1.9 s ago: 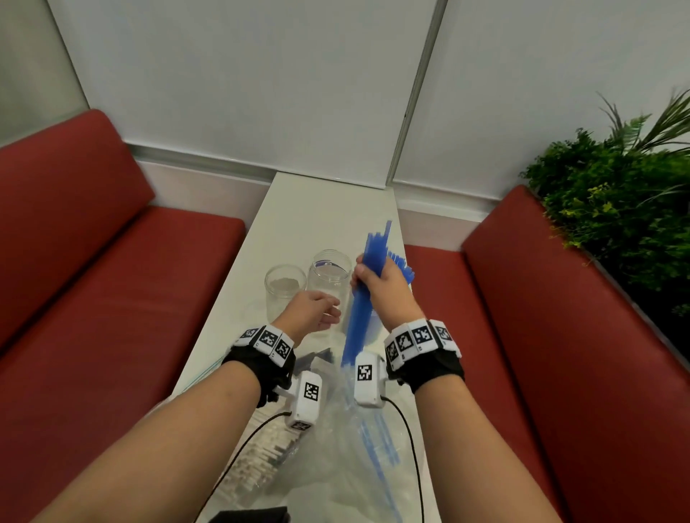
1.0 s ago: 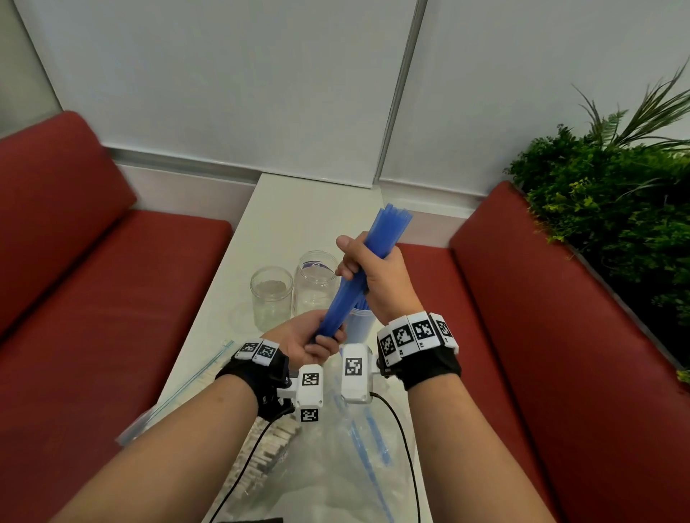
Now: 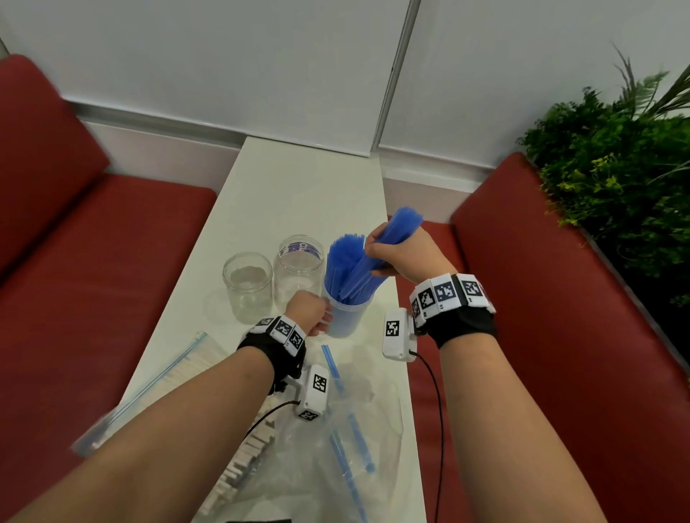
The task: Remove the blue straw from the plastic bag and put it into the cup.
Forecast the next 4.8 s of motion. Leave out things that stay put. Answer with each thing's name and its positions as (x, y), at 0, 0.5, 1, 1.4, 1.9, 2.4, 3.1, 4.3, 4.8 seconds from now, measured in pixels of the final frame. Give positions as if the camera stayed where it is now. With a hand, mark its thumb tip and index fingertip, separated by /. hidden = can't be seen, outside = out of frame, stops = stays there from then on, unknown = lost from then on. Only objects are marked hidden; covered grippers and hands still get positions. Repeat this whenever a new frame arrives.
thick bunch of blue straws: (375, 259) (364, 267) hidden hidden hidden hidden hidden hidden hidden
small bunch of blue straws: (347, 434) (347, 434) (347, 434) (347, 434) (347, 434) (347, 434) (325, 405) (365, 255) (366, 276)
clear plastic bag: (334, 448) (334, 448) (334, 448) (334, 448) (334, 448) (312, 448) (298, 419) (333, 455) (333, 455)
left hand: (326, 302)/(330, 310) (338, 298)/(340, 308) (338, 298)/(339, 306) (332, 298)/(336, 309) (329, 307)/(331, 320) (301, 386)/(286, 368) (269, 337)/(288, 342) (325, 300)/(323, 316) (319, 309)/(325, 315)
right hand: (367, 250)/(369, 247) (355, 259)/(362, 260) (345, 238)/(361, 200) (343, 257)/(357, 230) (351, 257)/(357, 233) (320, 376)/(333, 371) (319, 368)/(317, 379) (316, 263)/(323, 292) (360, 270)/(362, 271)

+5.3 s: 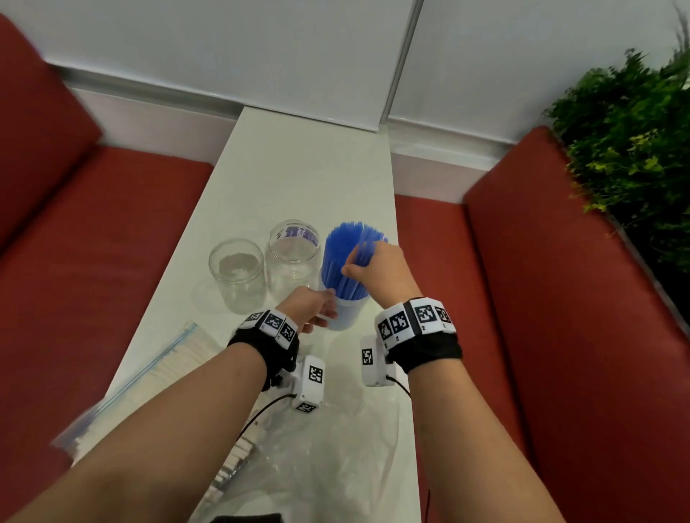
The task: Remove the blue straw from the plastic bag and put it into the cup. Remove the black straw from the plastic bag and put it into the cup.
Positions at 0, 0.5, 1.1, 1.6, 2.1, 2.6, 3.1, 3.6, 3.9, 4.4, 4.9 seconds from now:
clear plastic bag: (329, 448) (329, 448) (315, 432) (289, 287) (291, 249) (288, 263) (353, 244) (323, 210) (314, 209) (328, 251) (326, 258)
left hand: (332, 289)/(335, 308) (333, 291)/(333, 308) (308, 409)/(300, 412) (202, 263)/(212, 267) (156, 241)/(190, 237) (74, 167)/(131, 173) (201, 245)/(216, 234) (173, 211)/(182, 195) (228, 201)/(146, 186) (138, 197)/(156, 209) (104, 177)/(127, 184)
right hand: (346, 268)/(350, 266) (331, 266)/(353, 233) (371, 362)/(383, 367) (340, 351)/(370, 304) (380, 297)/(377, 293) (457, 308)/(423, 309) (484, 258)/(449, 257) (426, 274)/(398, 290) (429, 241)/(396, 257) (511, 272)/(509, 282) (495, 279)/(492, 279)

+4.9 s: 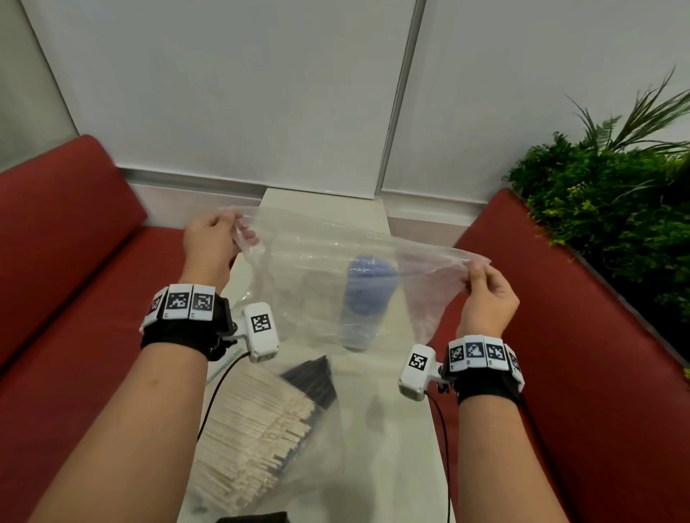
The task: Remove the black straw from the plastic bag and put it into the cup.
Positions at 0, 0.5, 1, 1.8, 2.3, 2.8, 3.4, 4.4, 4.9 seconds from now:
clear plastic bag: (350, 280) (355, 288) (307, 286) (368, 313) (352, 305) (370, 274) (367, 339) (383, 281) (353, 332)
left hand: (229, 214)/(242, 218) (239, 188)/(236, 217) (354, 214)/(349, 214) (301, 229)/(297, 229) (285, 226)/(285, 219) (286, 197)/(292, 200) (305, 239)/(315, 244) (299, 258)/(313, 256) (332, 270)/(353, 282)
right hand: (469, 261)/(467, 260) (509, 275)/(493, 280) (345, 268)/(345, 267) (440, 259)/(479, 219) (427, 269)/(442, 265) (483, 206)/(487, 197) (427, 291)/(419, 302) (474, 305)/(461, 288) (378, 318)/(375, 267)

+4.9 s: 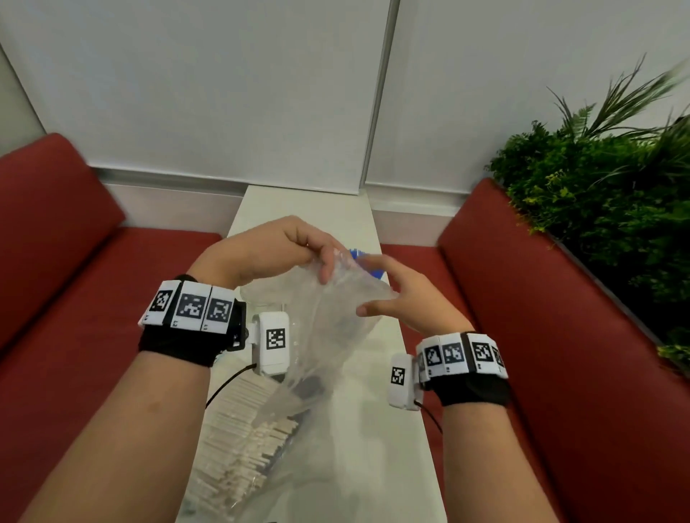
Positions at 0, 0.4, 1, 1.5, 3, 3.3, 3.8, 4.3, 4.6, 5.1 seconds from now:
clear plastic bag: (321, 329) (379, 365) (377, 426) (377, 434) (351, 452) stops
zip bag of black straws: (302, 394) (302, 394) (302, 394) (302, 394) (296, 354) (272, 331) (303, 372) (312, 367) (305, 370) (297, 374)
left hand: (308, 266)/(329, 277) (361, 314)/(357, 274) (374, 441)/(390, 419) (337, 384)/(341, 381) (265, 298)/(266, 304) (285, 309)/(278, 309) (315, 325)/(306, 327) (308, 314)/(305, 329) (295, 324)/(299, 333) (271, 320)/(271, 336)
right hand: (359, 312)/(354, 261) (414, 326)/(426, 345) (410, 415)/(430, 395) (383, 411)/(382, 399) (345, 356)/(339, 363) (322, 319)/(331, 322) (309, 312)/(306, 321) (310, 327)/(303, 333) (312, 326)/(303, 332) (348, 338)/(343, 321)

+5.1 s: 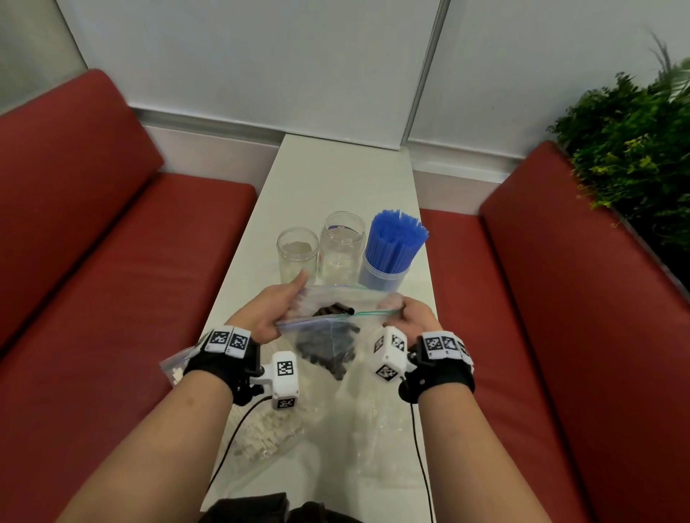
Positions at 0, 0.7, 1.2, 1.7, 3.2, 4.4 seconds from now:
zip bag of black straws: (332, 332) (325, 324) (322, 309) (327, 303) (308, 329) (314, 311)
left hand: (310, 277)/(309, 293) (321, 322)/(286, 304) (279, 322)/(302, 306) (302, 297)/(303, 280) (298, 299)/(302, 301) (298, 272)/(306, 272)
right hand: (385, 303)/(381, 285) (355, 312)/(354, 291) (350, 342)/(348, 293) (335, 322)/(336, 316) (317, 342)/(317, 321) (314, 324)/(315, 311)

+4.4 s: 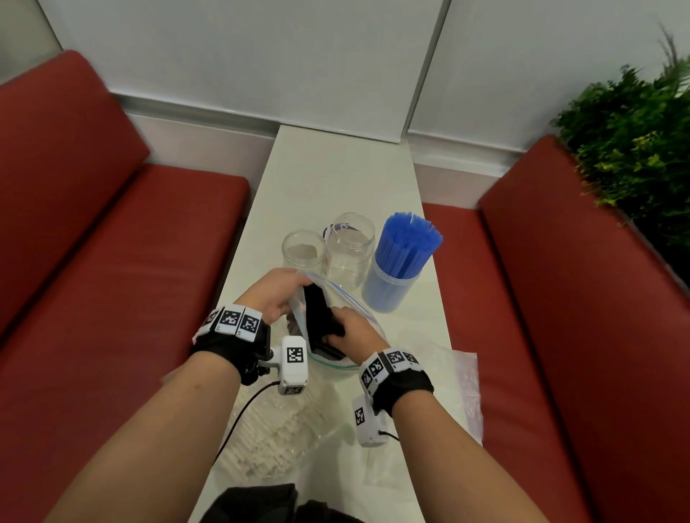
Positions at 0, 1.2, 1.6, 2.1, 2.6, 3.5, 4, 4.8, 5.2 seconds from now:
zip bag of black straws: (327, 322) (318, 331) (305, 336) (308, 339) (314, 341) (308, 327) (322, 325) (327, 316) (336, 316)
bunch of black straws: hidden hidden (330, 319) (337, 296) (366, 189) (346, 240) stops
bunch of black straws: hidden hidden hidden hidden hidden hidden hidden (354, 282) (382, 167)
left hand: (310, 282)/(318, 282) (292, 315)/(302, 327) (284, 315)/(295, 309) (274, 323)/(281, 327) (266, 329)/(280, 326) (289, 301)/(293, 311) (283, 311)/(297, 310) (281, 297)/(297, 295) (287, 287)/(302, 286)
right hand: (327, 336)/(327, 322) (335, 324)/(332, 316) (324, 333)/(317, 317) (321, 288)/(323, 282) (357, 179)/(361, 175) (318, 319)/(309, 317) (333, 352)/(334, 328) (344, 265)/(339, 265) (375, 156)/(375, 150)

